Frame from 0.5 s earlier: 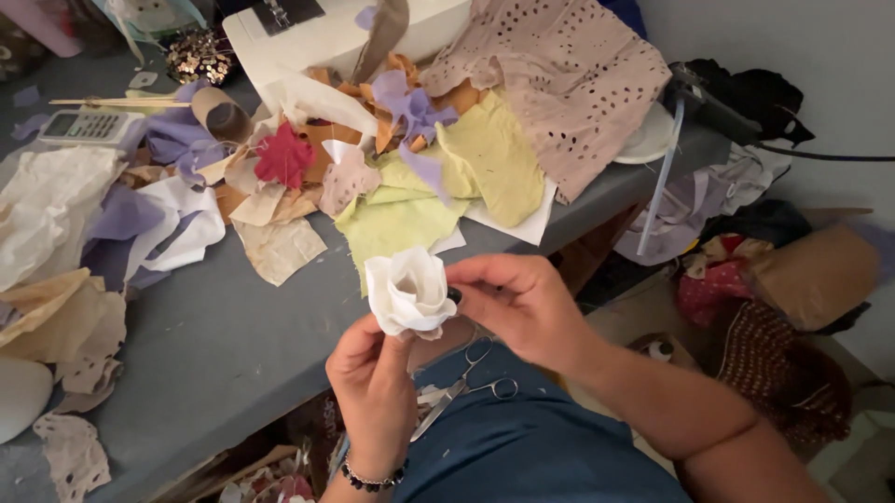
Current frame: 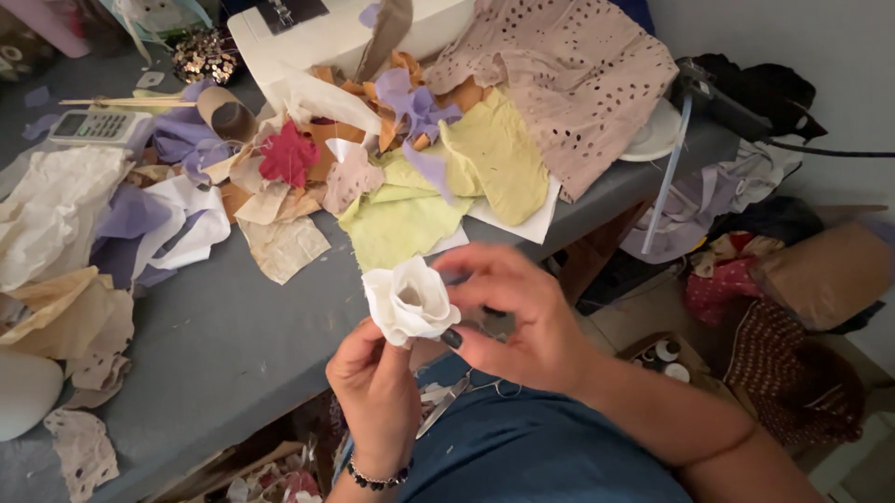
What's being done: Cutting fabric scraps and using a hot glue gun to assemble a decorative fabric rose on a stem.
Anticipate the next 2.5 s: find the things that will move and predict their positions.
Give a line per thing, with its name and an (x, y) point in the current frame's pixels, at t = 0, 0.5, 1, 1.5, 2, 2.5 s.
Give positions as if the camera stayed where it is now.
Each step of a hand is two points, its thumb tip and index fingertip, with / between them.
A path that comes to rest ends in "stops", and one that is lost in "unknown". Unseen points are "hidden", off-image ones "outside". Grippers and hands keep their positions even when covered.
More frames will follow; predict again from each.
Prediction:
white fabric rose on a stem: (410, 302) (382, 301) (361, 304) (357, 297) (365, 340) (387, 327)
left hand: (408, 326)/(401, 315) (378, 334)/(374, 322) (366, 346)/(367, 325) (370, 341)/(382, 325) (401, 365)/(382, 329) (401, 362)/(399, 351)
right hand: (458, 334)/(435, 302) (683, 312)/(743, 304) (578, 290)/(608, 250) (564, 351)/(584, 318) (521, 378)/(549, 351) (458, 321)/(439, 305)

